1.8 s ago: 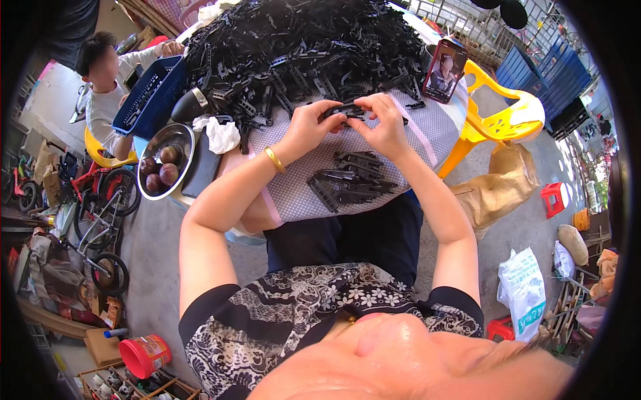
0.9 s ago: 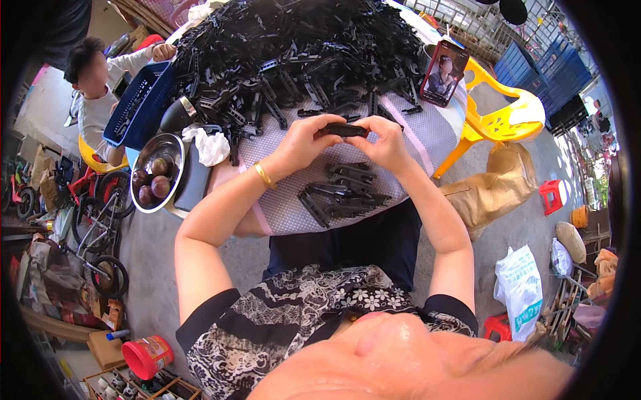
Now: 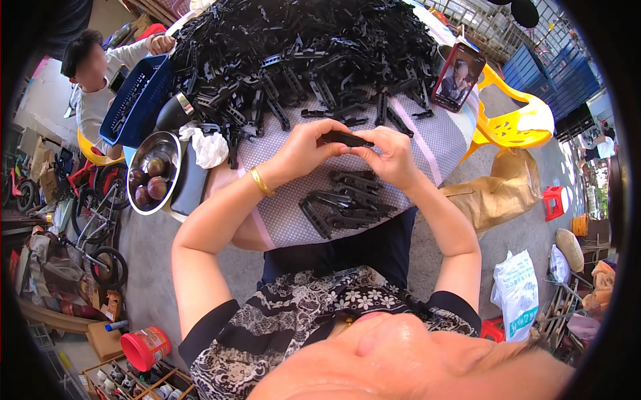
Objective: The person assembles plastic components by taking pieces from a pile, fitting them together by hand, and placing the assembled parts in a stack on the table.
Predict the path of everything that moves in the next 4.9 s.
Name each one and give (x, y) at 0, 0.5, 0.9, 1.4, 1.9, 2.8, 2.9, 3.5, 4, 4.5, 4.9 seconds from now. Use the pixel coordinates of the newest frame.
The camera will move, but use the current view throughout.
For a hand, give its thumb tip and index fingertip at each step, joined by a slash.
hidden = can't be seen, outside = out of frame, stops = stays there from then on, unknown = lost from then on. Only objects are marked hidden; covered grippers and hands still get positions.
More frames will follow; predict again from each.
black plastic clip: (347, 139) (350, 163) stops
black plastic clip: hidden hidden hidden (321, 107) (316, 103) (326, 106) (327, 104) (337, 111) (343, 156) stops
left hand: (343, 146)/(346, 133) (352, 174)/(353, 159) (361, 142)/(370, 128) (320, 107)/(328, 102) (310, 104)/(324, 102) (319, 118)/(318, 104) (317, 117)/(318, 103) (322, 122)/(325, 105) (338, 146)/(332, 130) (266, 109)/(264, 101) (320, 117)/(317, 104)
right hand: (355, 151)/(355, 135) (392, 124)/(400, 110) (380, 88)/(381, 74) (362, 120)/(359, 103) (338, 110)/(331, 100) (335, 114)/(336, 96) (332, 112)/(337, 87) (337, 122)/(340, 107) (374, 72)/(375, 69) (381, 97)/(375, 84) (372, 104)/(374, 91)

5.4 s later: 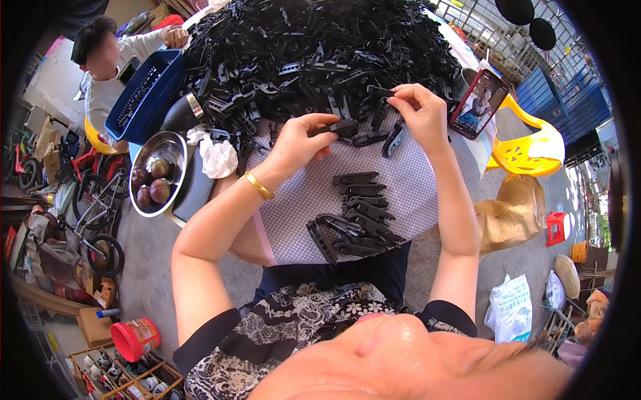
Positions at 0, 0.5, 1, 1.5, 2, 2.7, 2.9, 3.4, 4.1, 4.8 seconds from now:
black plastic clip: (335, 128) (335, 128) (348, 128) (350, 131) (358, 168) (356, 178) stops
black plastic clip: hidden hidden hidden hidden hidden (317, 105) (313, 103) (325, 119) (329, 124) (341, 124)
left hand: (336, 137)/(337, 121) (339, 135)/(343, 119) (338, 137)/(341, 114) (341, 139)/(344, 120) (352, 173)/(357, 159) (320, 119)/(322, 106) (315, 117)/(315, 101) (334, 138)/(327, 112) (332, 132)/(335, 113) (330, 129)/(331, 108)
right hand: (386, 104)/(392, 99) (354, 138)/(355, 127) (351, 143)/(353, 119) (353, 141)/(355, 123) (391, 116)/(388, 103) (342, 130)/(343, 111) (337, 147)/(340, 139) (348, 124)/(343, 122) (350, 125)/(343, 121) (343, 143)/(349, 116)

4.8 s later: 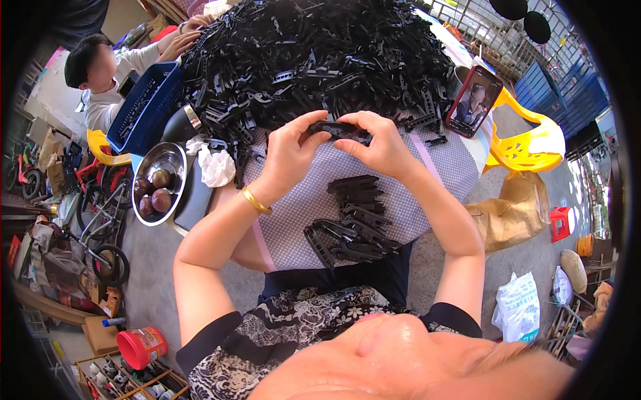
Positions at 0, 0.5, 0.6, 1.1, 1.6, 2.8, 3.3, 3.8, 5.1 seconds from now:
black plastic clip: (335, 129) (338, 129) (340, 129) (346, 127) (353, 122) (396, 189) stops
left hand: (324, 135)/(325, 114) (324, 136)/(325, 119) (325, 137)/(327, 119) (332, 132)/(334, 114) (344, 131)/(349, 111) (372, 114)/(373, 99) (367, 91)/(370, 100) (373, 102)/(382, 90) (371, 108)/(374, 91)
right hand: (338, 148)/(343, 121) (338, 147)/(344, 122) (340, 144)/(346, 122) (348, 134)/(351, 118) (356, 132)/(356, 116) (400, 95)/(397, 82) (382, 107)/(380, 95) (395, 99)/(391, 94) (378, 117)/(383, 96)

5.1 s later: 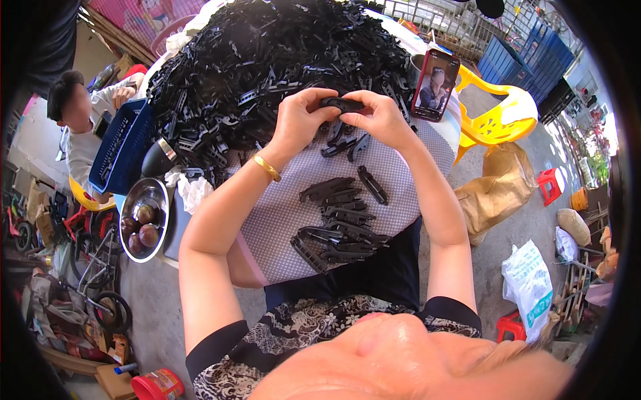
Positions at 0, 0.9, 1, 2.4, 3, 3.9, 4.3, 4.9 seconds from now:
black plastic clip: (343, 104) (365, 131) (367, 131) (366, 189) stops
black plastic clip: hidden hidden hidden (349, 122) (348, 116) (358, 143) (365, 165) (365, 165)
left hand: (334, 111)/(335, 95) (356, 133)/(358, 118) (360, 137)/(363, 122) (345, 118)/(347, 114) (350, 125)/(346, 104) (356, 148)/(362, 134) (342, 148)/(336, 135) (337, 116)/(333, 104)
right hand: (343, 119)/(344, 98) (399, 106)/(395, 95) (406, 107)/(405, 97) (361, 114)/(358, 107) (360, 121)/(363, 111) (395, 95)/(387, 94) (380, 120)/(380, 112) (368, 114)/(369, 110)

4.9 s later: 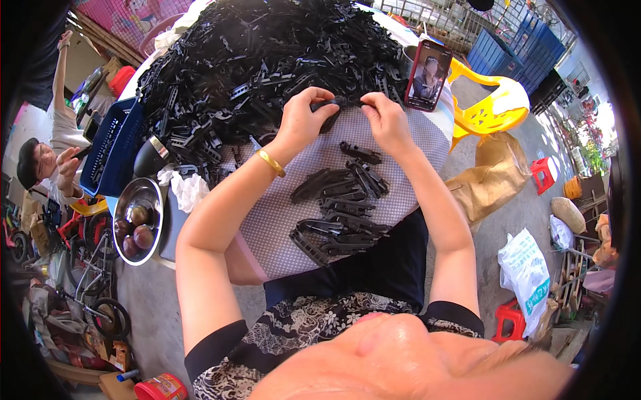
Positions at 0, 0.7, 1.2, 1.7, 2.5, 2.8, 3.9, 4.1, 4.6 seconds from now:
black plastic clip: (329, 105) (348, 108) (354, 113) (359, 144) stops
black plastic clip: hidden hidden hidden hidden hidden hidden (348, 106) (337, 96) (339, 96)
left hand: (332, 108)/(328, 96) (344, 115)/(344, 95) (345, 119)/(349, 102) (357, 151)/(361, 138) (361, 142)/(350, 133) (367, 139)/(356, 131) (339, 102)/(338, 107) (323, 91)/(329, 98) (328, 83)/(338, 95)
right hand: (364, 106)/(364, 101) (355, 113)/(365, 97) (353, 127)/(358, 114) (374, 103)/(384, 99) (401, 88)/(392, 72) (396, 80)/(384, 66) (353, 77)/(358, 66) (359, 71)/(353, 68) (346, 85)/(342, 86)

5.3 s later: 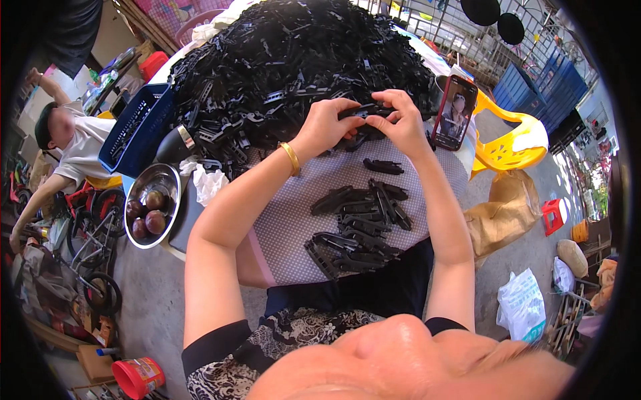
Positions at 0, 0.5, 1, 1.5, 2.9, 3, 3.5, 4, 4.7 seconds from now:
black plastic clip: (365, 111) (368, 120) (375, 127) (388, 167) stops
black plastic clip: hidden hidden hidden hidden (357, 105) (358, 106) (367, 114) (367, 114) (372, 163)
left hand: (359, 121)/(358, 108) (358, 128)/(362, 114) (363, 134)/(368, 123) (353, 146)/(346, 138) (361, 114)/(356, 109) (358, 113)/(353, 106) (359, 121)/(360, 110) (359, 121)/(362, 106) (367, 162)/(368, 153)
right hand: (367, 115)/(374, 99) (366, 134)/(371, 114) (386, 108)/(377, 104) (382, 99)/(384, 98) (372, 111)/(375, 104) (368, 111)/(373, 98) (368, 126)/(372, 107) (368, 126)/(373, 109) (411, 90)/(405, 87)

